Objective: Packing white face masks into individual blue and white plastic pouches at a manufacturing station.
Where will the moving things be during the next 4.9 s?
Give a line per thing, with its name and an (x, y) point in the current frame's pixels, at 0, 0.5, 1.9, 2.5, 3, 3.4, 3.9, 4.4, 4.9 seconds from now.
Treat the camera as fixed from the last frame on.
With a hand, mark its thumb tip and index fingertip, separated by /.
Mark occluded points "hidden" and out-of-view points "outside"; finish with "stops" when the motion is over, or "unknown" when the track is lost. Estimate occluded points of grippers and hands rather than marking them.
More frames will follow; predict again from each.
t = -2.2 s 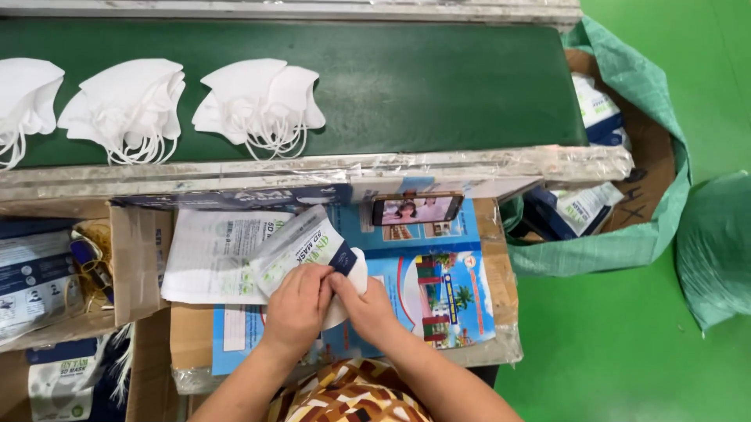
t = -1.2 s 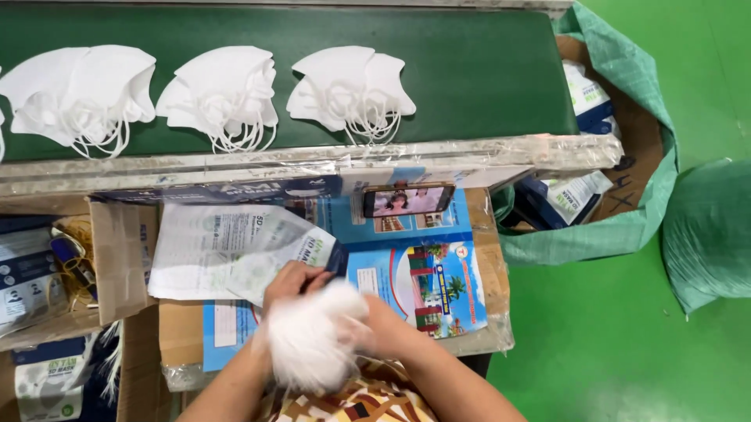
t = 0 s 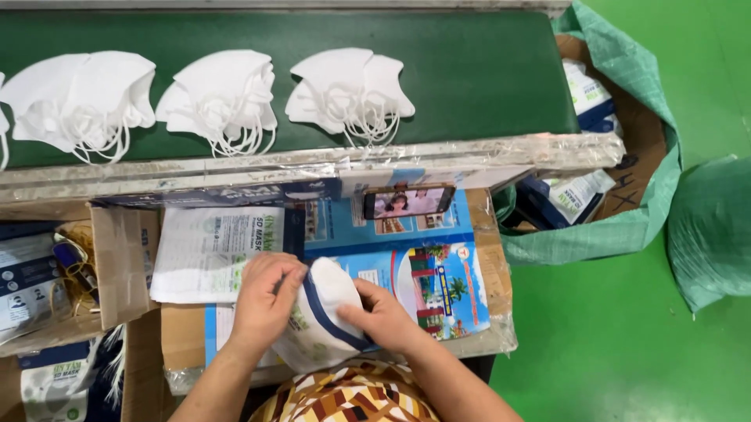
blue and white mask pouch: (311, 328) (309, 321) (496, 138) (533, 81) stops
stack of white face masks: (349, 91) (349, 91) (349, 91) (357, 69) (352, 264) (352, 278) (365, 294) (375, 262) (342, 306)
blue and white mask pouch: (225, 252) (225, 252) (225, 252) (225, 252) (225, 252) (225, 252) (225, 252) (231, 248) (245, 251)
left hand: (303, 272)/(301, 274) (307, 276)/(305, 273) (339, 154)/(315, 106) (337, 97)/(340, 70) (311, 287)/(289, 227) (338, 304)/(348, 246) (305, 276)/(303, 241) (302, 272)/(299, 250) (317, 266)/(310, 263)
right hand: (338, 313)/(329, 297) (338, 317)/(334, 303) (423, 257)/(417, 246) (375, 291)/(377, 283) (373, 273)/(379, 249) (352, 308)/(369, 252) (384, 296)/(373, 284) (392, 274)/(390, 250) (364, 305)/(360, 282)

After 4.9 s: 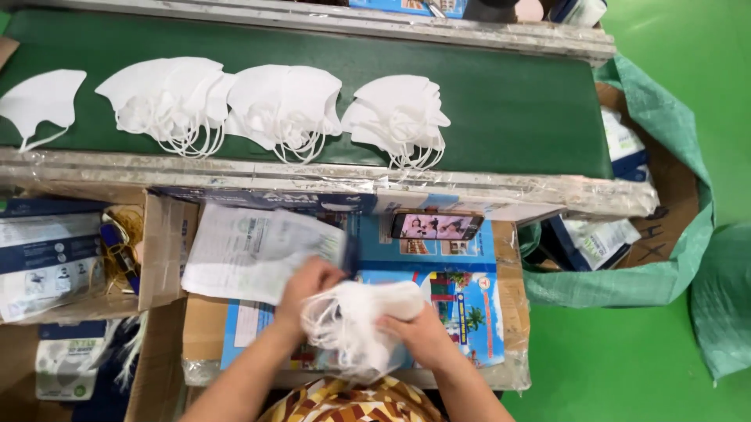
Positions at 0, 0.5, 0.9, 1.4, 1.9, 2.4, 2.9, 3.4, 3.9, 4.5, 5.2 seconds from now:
stack of white face masks: (361, 319) (375, 287) (368, 296) hidden hidden hidden hidden hidden hidden hidden hidden
blue and white mask pouch: (287, 254) (316, 273) (344, 330) (353, 326) (367, 323) (636, 146) stops
stack of white face masks: (395, 117) (395, 117) (395, 117) (395, 117) (395, 117) (399, 109) (387, 231) (375, 283) (382, 300) (406, 283) (388, 293)
blue and white mask pouch: (223, 252) (223, 252) (223, 252) (223, 252) (223, 252) (223, 252) (223, 252) (223, 252) (223, 252) (286, 261) (334, 264)
left hand: (338, 277)/(331, 273) (356, 296)/(349, 295) (347, 276)/(343, 277) (357, 292)/(356, 286) (363, 285)/(364, 280) (436, 143)/(413, 94) (358, 245)/(368, 219) (361, 314)/(371, 256) (371, 316)/(391, 283) (323, 283)/(324, 265) (352, 305)/(343, 305)
right hand: (380, 321)/(378, 297) (361, 309)/(356, 300) (369, 318)/(365, 294) (376, 309)/(379, 295) (389, 313)/(392, 313) (408, 297)/(411, 289) (430, 277)/(431, 245) (374, 307)/(395, 267) (378, 307)/(376, 290) (406, 296)/(410, 280) (374, 289)/(384, 283)

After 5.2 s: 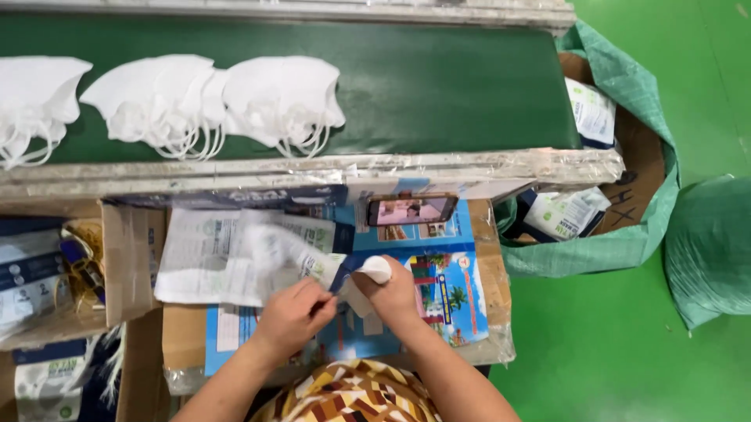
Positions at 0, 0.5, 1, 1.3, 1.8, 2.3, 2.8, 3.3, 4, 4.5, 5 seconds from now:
stack of white face masks: (368, 281) (348, 286) hidden hidden hidden hidden hidden hidden hidden hidden hidden
blue and white mask pouch: (293, 260) (324, 323) (326, 318) (340, 317) (469, 189) (556, 99) stops
stack of white face masks: (283, 101) (283, 101) (283, 101) (283, 101) (283, 101) (356, 87) (376, 252) (371, 273) (417, 279) (377, 285) (378, 278)
blue and white mask pouch: hidden (293, 253) (293, 253) (293, 253) (293, 253) (293, 253) (293, 253) (293, 253) (274, 255) (269, 259) (268, 253)
left hand: (331, 298)/(323, 299) (319, 273)/(317, 271) (329, 284)/(330, 281) (342, 289)/(337, 285) (331, 201)/(316, 163) (365, 108)/(359, 81) (346, 256)/(350, 223) (355, 289)/(370, 243) (333, 273)/(334, 250) (328, 258)/(322, 251) (345, 298)/(337, 296)
right hand: (355, 279)/(365, 272) (348, 314)/(343, 290) (358, 298)/(359, 286) (356, 293)/(356, 291) (476, 243)/(456, 235) (380, 286)/(380, 277) (393, 265)/(396, 236) (361, 301)/(378, 251) (435, 274)/(431, 278) (397, 301)/(378, 280) (368, 273)/(380, 269)

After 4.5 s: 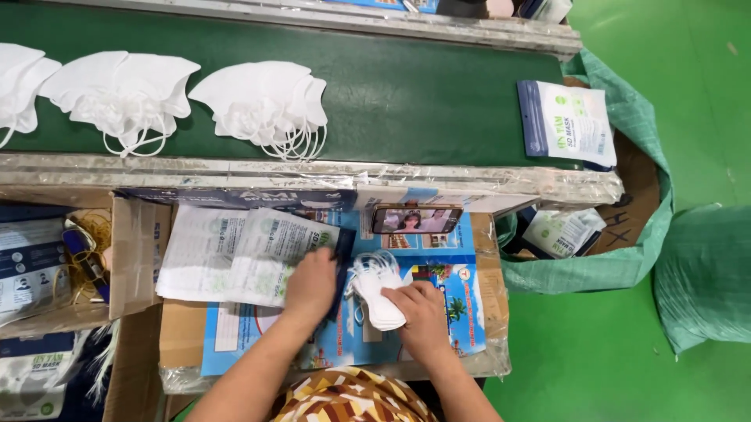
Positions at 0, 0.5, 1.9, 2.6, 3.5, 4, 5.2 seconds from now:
blue and white mask pouch: (287, 259) (312, 257) (329, 353) (590, 125) stops
stack of white face masks: (261, 105) (261, 105) (261, 105) (261, 105) (261, 105) (261, 105) (395, 95)
blue and white mask pouch: hidden (316, 249) (316, 249) (295, 264) (245, 257) stops
left hand: (333, 263)/(327, 256) (351, 304)/(344, 301) (327, 333)/(325, 327) (253, 273)/(234, 247) (384, 362)/(406, 348) (504, 361)/(510, 329) (395, 127)/(399, 97)
right hand: (400, 310)/(384, 288) (374, 281)/(386, 278) (343, 329)/(343, 326) (518, 273)/(463, 242) (477, 251)/(478, 232) (415, 274)/(421, 258) (408, 278)/(412, 268)

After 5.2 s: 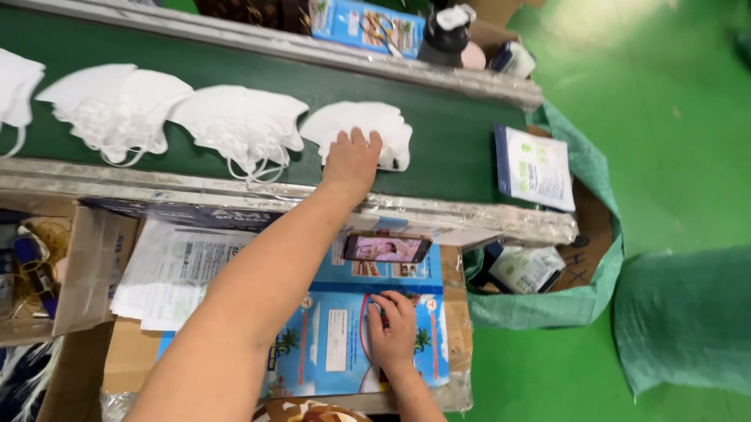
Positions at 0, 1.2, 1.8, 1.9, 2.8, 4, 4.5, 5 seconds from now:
stack of white face masks: (358, 134) (322, 319) (326, 325) (324, 328) (336, 304) (330, 323) (325, 322) (369, 317)
blue and white mask pouch: (194, 279) (194, 279) (194, 279) (194, 279) (208, 289) (258, 297) (286, 337) (318, 325)
blue and white mask pouch: hidden hidden hidden hidden (158, 268) (158, 268) (158, 268) (218, 288)
left hand: (365, 160)/(371, 133) (273, 344)/(260, 274) (307, 338)/(319, 301) (308, 336)/(323, 304) (258, 314)/(261, 288) (288, 324)/(279, 324) (261, 291)/(247, 253) (192, 281)/(190, 258)
right hand: (371, 309)/(375, 298) (338, 330)/(354, 302) (317, 346)/(326, 307) (317, 342)/(322, 312) (348, 326)/(353, 298) (323, 317)/(324, 307) (316, 341)/(309, 328) (359, 330)/(353, 318)

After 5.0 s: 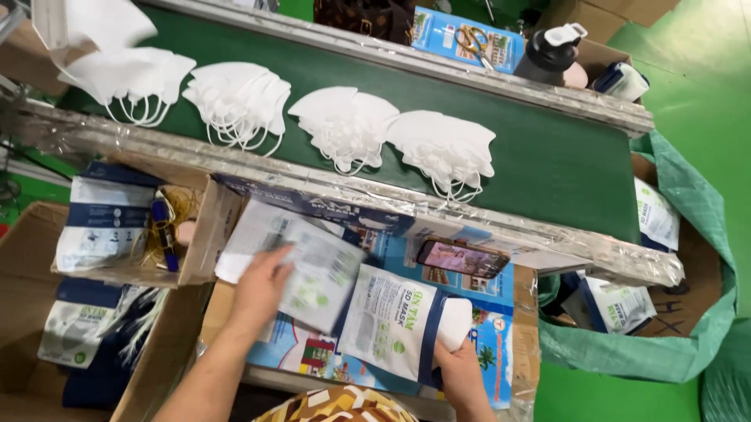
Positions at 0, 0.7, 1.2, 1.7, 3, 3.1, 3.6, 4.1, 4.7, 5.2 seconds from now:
stack of white face masks: (454, 324) (399, 338) hidden hidden hidden hidden hidden hidden hidden hidden
blue and white mask pouch: (393, 325) (366, 359) (375, 338) (395, 359) (633, 300) stops
blue and white mask pouch: (315, 275) (302, 259) (302, 259) (302, 259) (292, 259) stops
stack of white face masks: (442, 149) (442, 149) (442, 149) (442, 149) (442, 149) (442, 149) (503, 164) (427, 268) (416, 338) (416, 338)
left hand: (289, 266)/(289, 246) (370, 314)/(368, 310) (368, 303)/(369, 304) (389, 341)/(389, 332) (308, 306)/(312, 255) (342, 279)/(342, 234) (519, 200)/(521, 161) (408, 276)/(415, 247) (390, 340)/(422, 303) (534, 221)/(542, 204)
right hand: (430, 337)/(425, 324) (389, 363)/(378, 347) (387, 366)/(385, 353) (401, 348)/(400, 342) (449, 325)/(447, 317) (445, 325)/(446, 318) (435, 331)/(438, 325) (466, 320)/(452, 299) (408, 340)/(415, 319) (418, 343)/(418, 332)

